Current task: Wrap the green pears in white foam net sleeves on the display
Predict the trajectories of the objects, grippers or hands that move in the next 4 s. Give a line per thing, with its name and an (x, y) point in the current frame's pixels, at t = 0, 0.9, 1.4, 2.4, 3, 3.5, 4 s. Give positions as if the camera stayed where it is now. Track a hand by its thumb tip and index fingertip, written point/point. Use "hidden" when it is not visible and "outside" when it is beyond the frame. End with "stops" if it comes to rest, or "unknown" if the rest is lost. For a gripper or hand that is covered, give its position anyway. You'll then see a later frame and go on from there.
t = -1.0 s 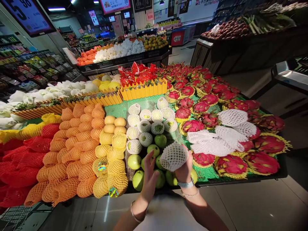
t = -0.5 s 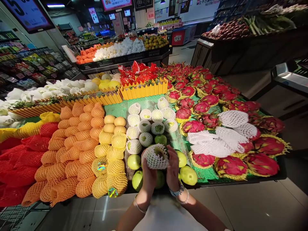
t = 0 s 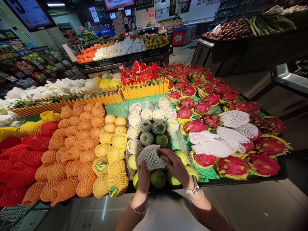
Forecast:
green pear in white foam net: (152, 158) (154, 161) (155, 162) (158, 165) (157, 165) (147, 160) (158, 157)
left hand: (142, 158)/(140, 150) (147, 158)/(142, 150) (144, 163)/(146, 155) unknown
right hand: (164, 160)/(158, 150) (155, 169)/(156, 151) (156, 170)/(155, 153) (159, 171)/(156, 157) (159, 169)/(157, 155) (168, 165)/(160, 158) (162, 157)/(164, 145)

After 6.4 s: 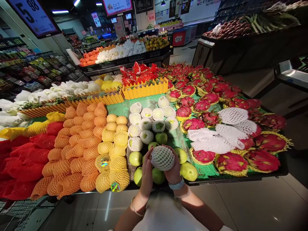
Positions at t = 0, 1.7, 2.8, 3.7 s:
green pear in white foam net: (162, 158) (171, 157) (176, 140) (174, 141)
left hand: (147, 159)/(152, 150) (174, 168)/(173, 151) (170, 145)/(184, 139) (149, 156)/(151, 152)
right hand: (172, 151)/(164, 149) (174, 153)/(171, 152) (211, 142)/(215, 136) (208, 143)/(209, 143)

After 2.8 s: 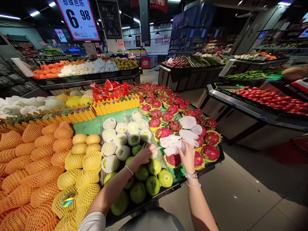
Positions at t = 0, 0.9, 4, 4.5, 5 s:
white foam net sleeve: hidden (169, 143) (136, 177) (132, 179) (128, 181)
left hand: (148, 158)/(159, 148) (127, 175)/(128, 170) (129, 184)/(134, 178) (127, 180)/(130, 184) (123, 180)/(131, 175)
right hand: (178, 147)/(180, 141) (175, 148)/(176, 148) (144, 175)/(138, 167) (136, 185)/(128, 172) (136, 184)/(134, 172)

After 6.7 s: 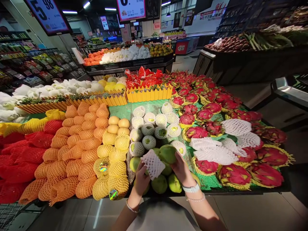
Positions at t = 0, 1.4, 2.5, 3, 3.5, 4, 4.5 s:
white foam net sleeve: (153, 164) (164, 164) (165, 169) (164, 169) (163, 165) (158, 158) (156, 161)
green pear: hidden (163, 164) (164, 169) (163, 170) (163, 166) (158, 160) (156, 161)
left hand: (150, 170)/(152, 172) (154, 164)/(151, 156) (155, 162)/(160, 153) (153, 159)/(153, 163) (152, 160)/(154, 154) (150, 158)/(152, 150) (144, 170)/(140, 148)

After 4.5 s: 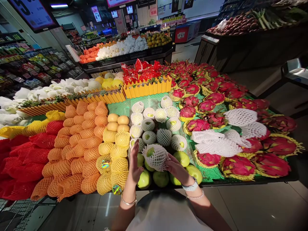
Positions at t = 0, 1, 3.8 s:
white foam net sleeve: (156, 157) (154, 156) (163, 160)
green pear: (155, 157) (155, 156) (162, 160)
left hand: (143, 166)/(139, 144) (146, 155)/(147, 149) (170, 174)/(151, 151)
right hand: (164, 161)/(161, 152) (156, 168)/(160, 148) (167, 153)/(157, 151)

